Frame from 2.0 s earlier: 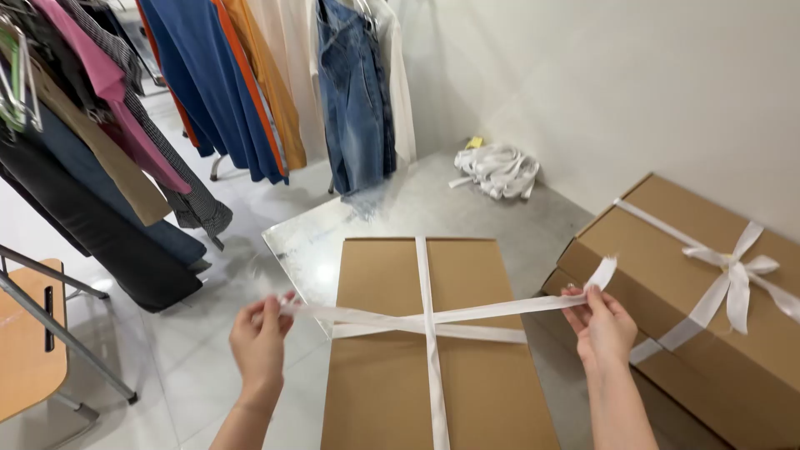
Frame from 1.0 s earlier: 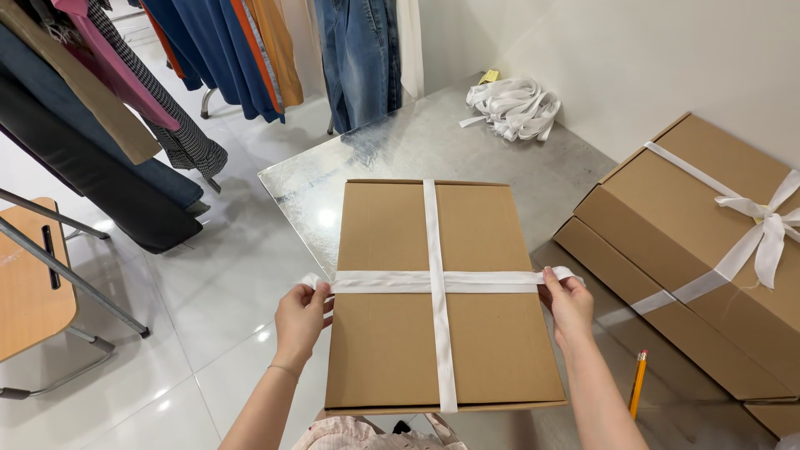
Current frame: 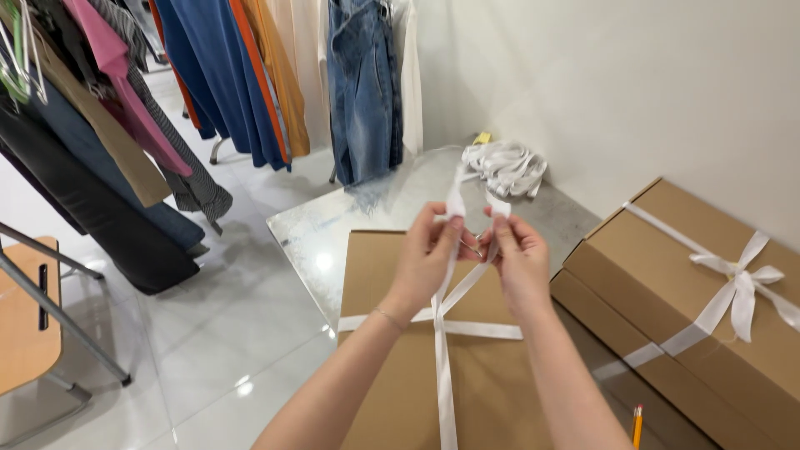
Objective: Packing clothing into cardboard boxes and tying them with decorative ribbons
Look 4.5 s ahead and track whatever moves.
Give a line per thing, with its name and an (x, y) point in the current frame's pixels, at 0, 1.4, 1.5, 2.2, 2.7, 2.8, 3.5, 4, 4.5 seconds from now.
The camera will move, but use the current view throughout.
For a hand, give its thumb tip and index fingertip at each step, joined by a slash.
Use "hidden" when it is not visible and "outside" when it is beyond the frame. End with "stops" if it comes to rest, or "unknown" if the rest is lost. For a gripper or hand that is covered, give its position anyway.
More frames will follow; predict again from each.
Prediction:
left hand: (458, 221)/(457, 215) (356, 295)/(363, 298) (337, 304)/(345, 308) (303, 348)/(304, 367) (393, 334)/(385, 302) (408, 334)/(398, 320) (417, 297)/(413, 308) (441, 288)/(441, 283) (433, 298)/(426, 282)
right hand: (498, 217)/(489, 210) (542, 296)/(530, 300) (553, 304)/(543, 309) (546, 320)/(537, 342) (477, 326)/(470, 306) (465, 326)/(462, 320) (466, 293)/(462, 297) (447, 285)/(443, 273) (438, 296)/(436, 284)

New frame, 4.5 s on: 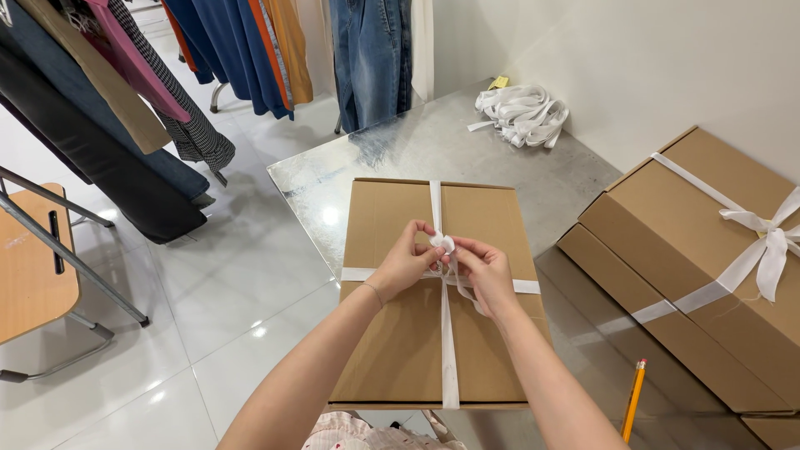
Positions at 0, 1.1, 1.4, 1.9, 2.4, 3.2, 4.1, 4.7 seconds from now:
left hand: (442, 251)/(436, 235) (441, 257)/(448, 252) (421, 261)/(421, 264) (373, 285)/(360, 250) (344, 350)/(346, 342) (577, 437)/outside (547, 446)/outside outside
right hand: (448, 249)/(447, 237) (454, 269)/(448, 268) (467, 272)/(461, 271) (507, 286)/(517, 252) (542, 343)/(532, 346) outside outside outside

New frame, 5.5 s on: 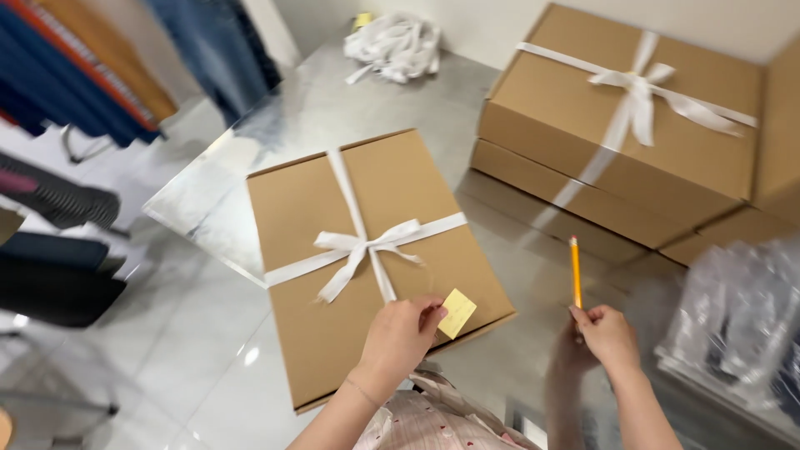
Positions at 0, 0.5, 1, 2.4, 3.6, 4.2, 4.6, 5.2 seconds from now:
small yellow paper note: (455, 312) (422, 306) (419, 309) (419, 310) (424, 310) stops
orange pencil with pink eraser: (576, 283) (611, 257) (497, 283) (488, 281) (490, 283) (501, 276) stops
left hand: (439, 311)/(435, 328) (417, 317)/(414, 313) (426, 324)/(426, 324) stops
right hand: (572, 309)/(583, 328) (545, 281)/(553, 282) (423, 276)/(449, 295) (424, 283)/(444, 302) (431, 278)/(449, 300) (439, 271)/(452, 293) stops

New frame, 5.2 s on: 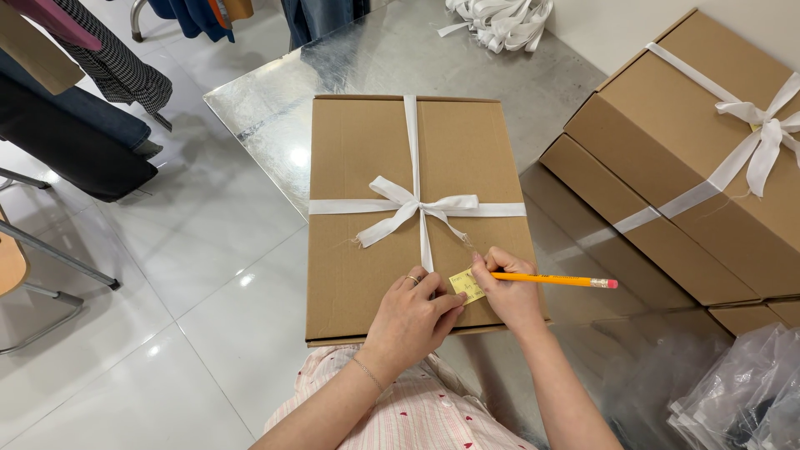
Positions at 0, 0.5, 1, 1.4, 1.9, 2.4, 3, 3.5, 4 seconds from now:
orange pencil with pink eraser: (545, 279) (546, 279) (546, 281) (559, 277) (557, 277) (552, 279) (553, 280) (554, 280) (563, 293)

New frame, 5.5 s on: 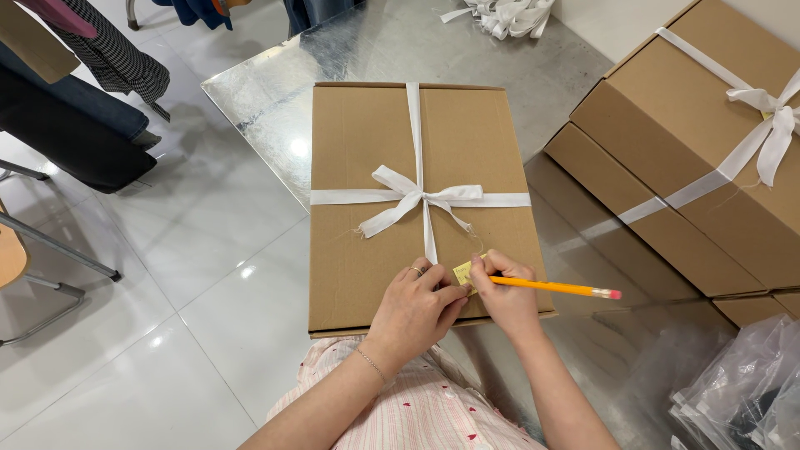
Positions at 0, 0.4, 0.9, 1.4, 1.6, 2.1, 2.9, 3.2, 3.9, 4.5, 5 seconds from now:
orange pencil with pink eraser: (548, 286) (555, 277) (551, 279) (553, 280) (552, 282) (554, 281) (557, 288) (557, 288) (566, 288) (571, 281) (572, 279)
right hand: (476, 257)/(490, 286) (478, 255)/(494, 281) (478, 257)/(495, 285) (481, 256)/(496, 283) (478, 256)/(495, 283) (487, 254)/(500, 283) (490, 254)/(504, 284) (491, 252)/(503, 281) (493, 251)/(503, 280) (494, 250)/(508, 278) (500, 253)/(513, 281)

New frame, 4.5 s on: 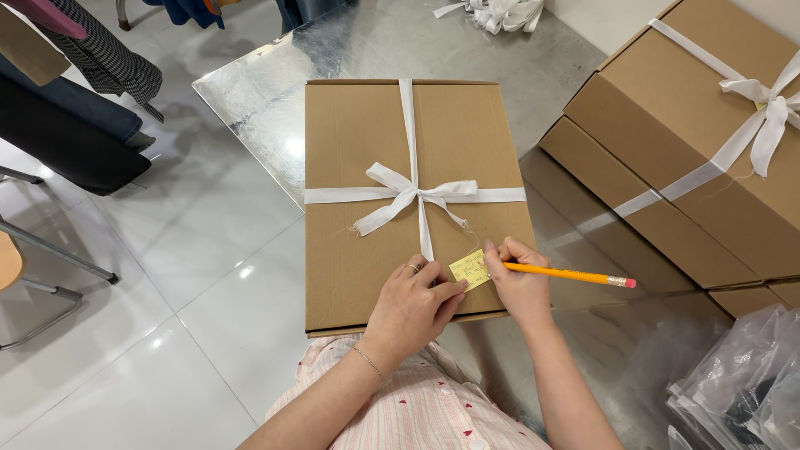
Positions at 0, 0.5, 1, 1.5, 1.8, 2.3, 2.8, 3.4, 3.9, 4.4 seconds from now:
brown cardboard box: (416, 199) (416, 199) (416, 199) (416, 199) (416, 199) (416, 199) (416, 199) (416, 199) (420, 205) (436, 213)
small yellow paper note: (470, 270) (470, 270) (471, 269) (477, 277) (475, 276) (489, 276) (474, 160) (420, 206) (417, 205) (428, 205)
orange pencil with pink eraser: (561, 274) (563, 272) (571, 282) (631, 272) (606, 278) (719, 223) stops
left hand: (458, 295)/(462, 293) (459, 293)/(462, 292) (458, 293)/(461, 292) (472, 299)/(453, 264) (467, 286)/(452, 273) (476, 271)/(467, 271) (397, 256)/(397, 255) (383, 256)/(389, 250) (328, 267)/(338, 267) (295, 244)/(319, 261)
right hand: (490, 246)/(504, 273) (495, 248)/(509, 276) (503, 239)/(509, 269) (598, 278)/(588, 303) (577, 288)/(580, 305) (524, 263)/(514, 245) (484, 156)/(486, 152) (434, 178)/(432, 170) (559, 279)/(527, 276) (591, 266)/(590, 261)

